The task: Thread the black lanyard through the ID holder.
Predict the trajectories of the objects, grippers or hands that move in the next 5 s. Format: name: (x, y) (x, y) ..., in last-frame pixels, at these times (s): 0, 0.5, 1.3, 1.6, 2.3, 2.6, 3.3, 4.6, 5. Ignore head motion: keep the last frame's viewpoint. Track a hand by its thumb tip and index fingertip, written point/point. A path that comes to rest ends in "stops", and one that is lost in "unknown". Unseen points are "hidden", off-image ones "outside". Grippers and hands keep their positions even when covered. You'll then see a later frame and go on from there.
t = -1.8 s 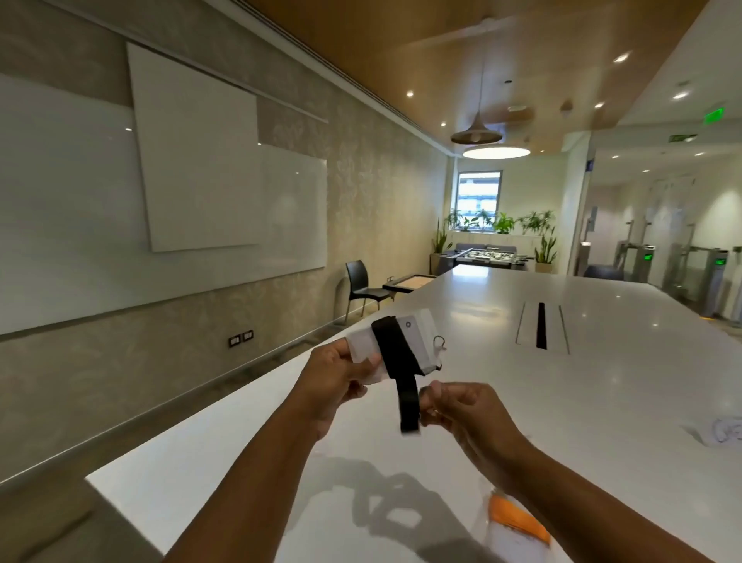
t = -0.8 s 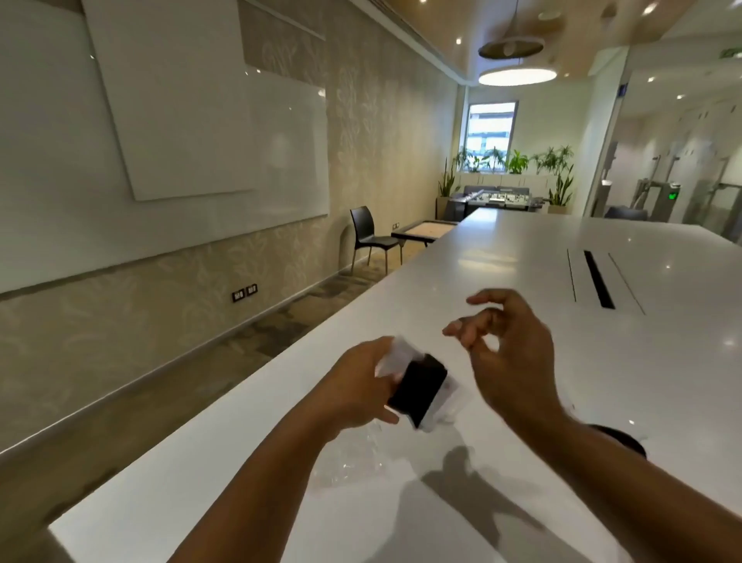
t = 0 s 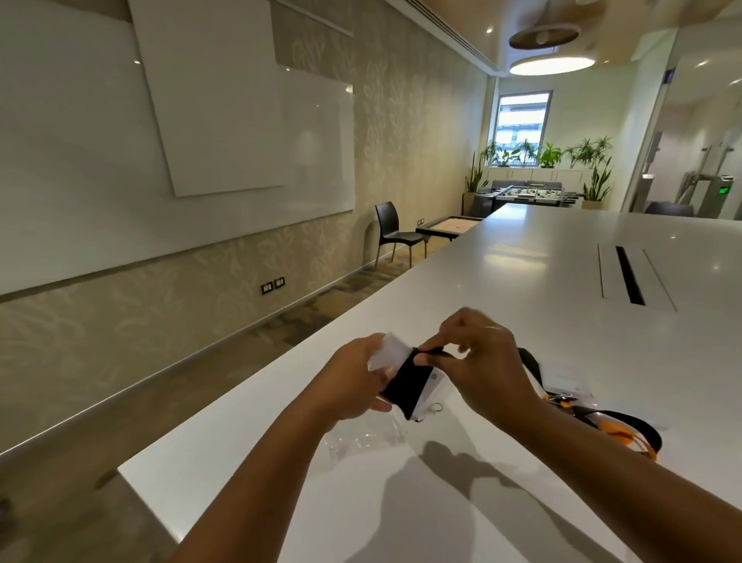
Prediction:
ID holder with black lanyard: (408, 380) (414, 368) (498, 371) (500, 373) (610, 350) (584, 330) (575, 350) outside outside
transparent plastic bag: (365, 430) (365, 430) (383, 370) (412, 378) (505, 323) (524, 328) (544, 339) outside outside
left hand: (397, 368)/(400, 353) (413, 359)/(400, 342) (394, 406)/(388, 394) (389, 391)/(381, 373) (456, 304)/(463, 316) (477, 300)/(481, 322) (520, 321)/(514, 339) (722, 314)/(710, 328) outside
right hand: (422, 355)/(422, 343) (420, 349)/(416, 333) (501, 358)/(503, 354) (503, 368)/(511, 355) (625, 346)/(658, 316) (594, 358)/(589, 322) (555, 390)/(559, 373) outside outside

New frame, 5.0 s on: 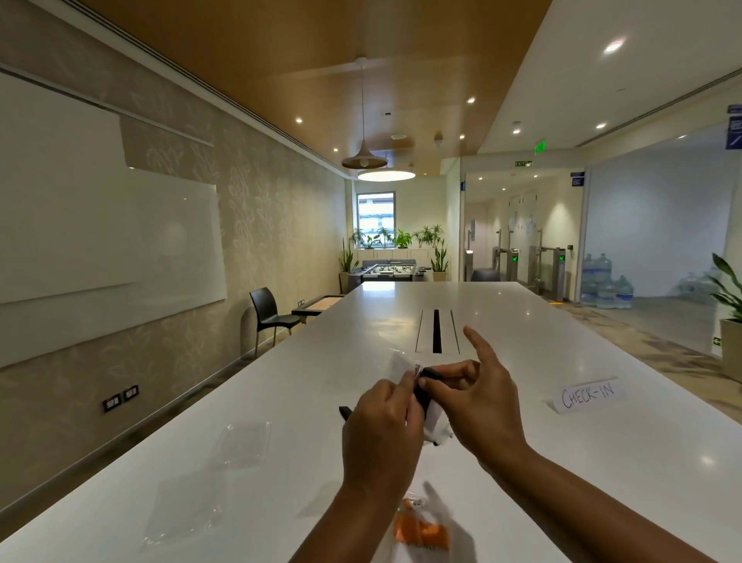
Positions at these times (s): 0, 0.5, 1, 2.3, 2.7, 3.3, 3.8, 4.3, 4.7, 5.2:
ID holder with black lanyard: (424, 397) (405, 392) (405, 404) (418, 438) (417, 437) (390, 438) (415, 442) (418, 433) (423, 432) (469, 427)
transparent plastic bag: (402, 371) (397, 377) (407, 397) (435, 419) (437, 424) (393, 431) (414, 443) (418, 429) (423, 430) (465, 427)
left hand: (425, 399)/(413, 371) (382, 368)/(363, 373) (394, 404)/(394, 398) (420, 442)/(405, 418) (420, 442)/(412, 435) (376, 440)/(368, 431) (396, 442)/(400, 442) (393, 442)/(397, 456) (406, 434)/(405, 444) (407, 449)/(410, 440)
right hand: (417, 378)/(459, 324) (423, 380)/(444, 351) (419, 402)/(428, 373) (421, 445)/(431, 430) (422, 454)/(425, 443) (404, 466)/(404, 459) (407, 473)/(413, 447) (409, 469)/(412, 448) (416, 472)/(419, 459) (448, 451)/(449, 447)

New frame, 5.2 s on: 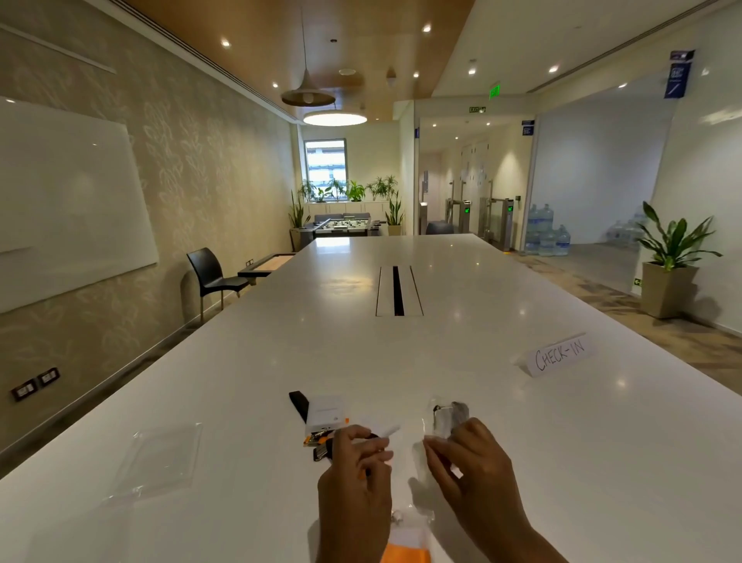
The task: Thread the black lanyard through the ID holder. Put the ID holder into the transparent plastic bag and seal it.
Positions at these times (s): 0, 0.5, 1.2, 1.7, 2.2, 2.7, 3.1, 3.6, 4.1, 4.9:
ID holder with black lanyard: (449, 420) (426, 447) (385, 440) (384, 471) (377, 486) (368, 505) (391, 517) (385, 527) (404, 520) (378, 499)
transparent plastic bag: (444, 420) (420, 450) (387, 437) (386, 465) (379, 478) (373, 492) (395, 505) (390, 516) (405, 511) (377, 484)
left hand: (374, 459)/(378, 450) (381, 463)/(385, 463) (357, 421)/(366, 417) (369, 432)/(378, 417) (385, 441)/(393, 418) (359, 425)/(366, 436) (380, 428)/(391, 442) (363, 428)/(374, 434) (386, 435)/(393, 446) (341, 423)/(339, 425)
right hand: (424, 452)/(426, 447) (414, 470)/(429, 416) (398, 432)/(402, 403) (393, 432)/(398, 441) (381, 465)/(390, 394) (390, 487)/(410, 407) (406, 471)/(399, 469) (389, 476)/(384, 466) (394, 479)/(383, 473) (395, 469)/(402, 431)

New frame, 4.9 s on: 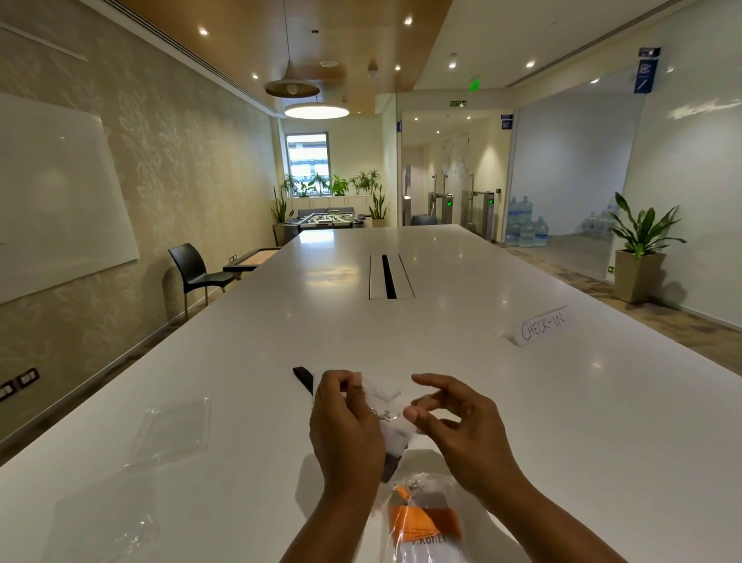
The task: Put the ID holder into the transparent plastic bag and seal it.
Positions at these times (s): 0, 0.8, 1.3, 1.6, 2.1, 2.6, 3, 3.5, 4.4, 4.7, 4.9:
ID holder with black lanyard: (392, 439) (402, 450) (391, 443) (390, 436) (398, 439) (397, 441) (414, 443) (421, 446) outside (396, 539) (396, 539)
transparent plastic bag: (391, 426) (402, 442) (393, 436) (392, 429) (400, 431) (398, 432) (415, 437) (421, 440) outside (396, 530) (396, 530)
left hand: (354, 377)/(353, 378) (369, 388)/(370, 387) (354, 381)/(361, 382) (355, 376)/(360, 377) (369, 381)/(372, 383) (370, 385)/(363, 372) (395, 389)/(387, 355) (398, 393)/(391, 360) (442, 480)/(434, 445) (345, 388)/(343, 405) (295, 390)/(294, 397)
right hand: (406, 412)/(411, 380) (439, 401)/(461, 355) (417, 407)/(450, 352) (426, 408)/(451, 360) (426, 403)/(443, 365) (423, 410)/(439, 357) (434, 404)/(448, 361) (426, 403)/(443, 358) (447, 514)/(445, 476) (379, 399)/(390, 384) (389, 400)/(354, 361)

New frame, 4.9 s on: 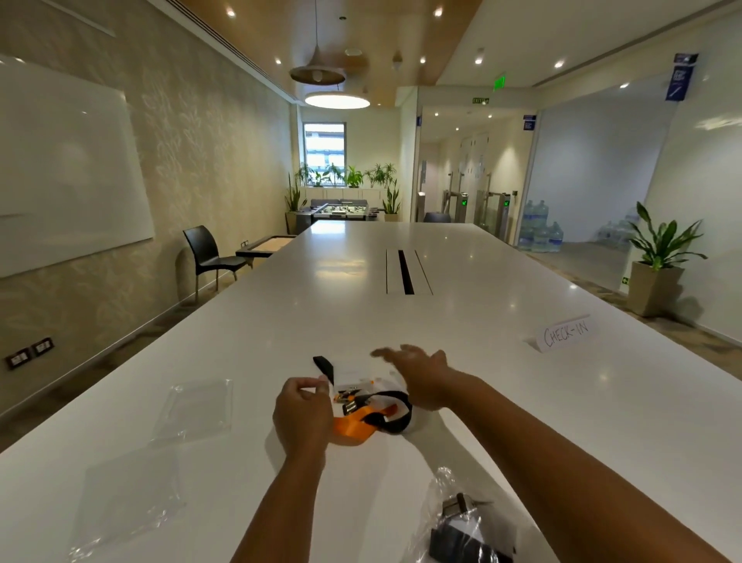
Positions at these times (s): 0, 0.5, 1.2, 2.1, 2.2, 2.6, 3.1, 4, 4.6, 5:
ID holder with black lanyard: (354, 374) (393, 279) (411, 389) (366, 374) (396, 390) (407, 367) (381, 370) (373, 362) (383, 349) (392, 424)
left hand: (320, 377)/(320, 384) (312, 362)/(318, 374) (405, 398)/(411, 414) (376, 377)/(378, 381) (392, 395)/(405, 388) (398, 371)/(398, 377) (381, 374)/(383, 377) (362, 363)/(369, 361) (368, 363)/(377, 363) (373, 413)/(379, 389)
right hand: (411, 394)/(378, 353) (402, 292)/(399, 256) (415, 324)/(378, 307) (387, 334)/(397, 363) (388, 323)/(389, 350) (428, 319)/(416, 349) (423, 386)/(410, 370) (404, 429)/(424, 365) (412, 415)/(394, 424) (426, 389)/(409, 368)

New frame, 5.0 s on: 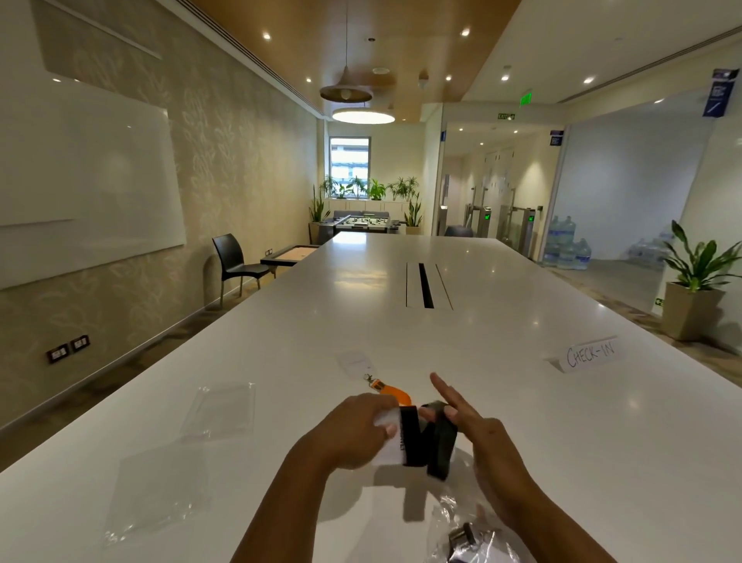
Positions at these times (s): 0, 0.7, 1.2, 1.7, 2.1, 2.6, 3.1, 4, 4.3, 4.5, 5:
ID holder with black lanyard: (409, 436) (427, 484) (430, 408) (427, 425) (432, 421) (437, 420) (440, 399) (450, 404) (459, 403) (447, 399) (444, 396)
transparent plastic bag: (219, 410) (219, 410) (219, 410) (219, 410) (219, 410) (220, 407) (296, 372) (419, 370) (426, 373) (429, 375) (420, 370)
left hand: (390, 425)/(397, 402) (413, 463)/(425, 458) (403, 405)/(411, 405) (393, 416)/(403, 408) (294, 426)/(303, 385) (236, 409)/(242, 394) (309, 364)/(296, 342) (439, 403)/(443, 391) (454, 412)/(452, 390) (446, 409)/(452, 398) (431, 404)/(435, 386)
right hand: (444, 404)/(427, 382) (484, 392)/(434, 394) (485, 378)/(422, 392) (419, 457)/(429, 426) (427, 448)/(437, 419) (429, 440)/(441, 418) (429, 415)/(441, 392) (438, 413)/(444, 430) (452, 418)/(455, 403) (454, 428)/(458, 395) (440, 422)/(439, 380)

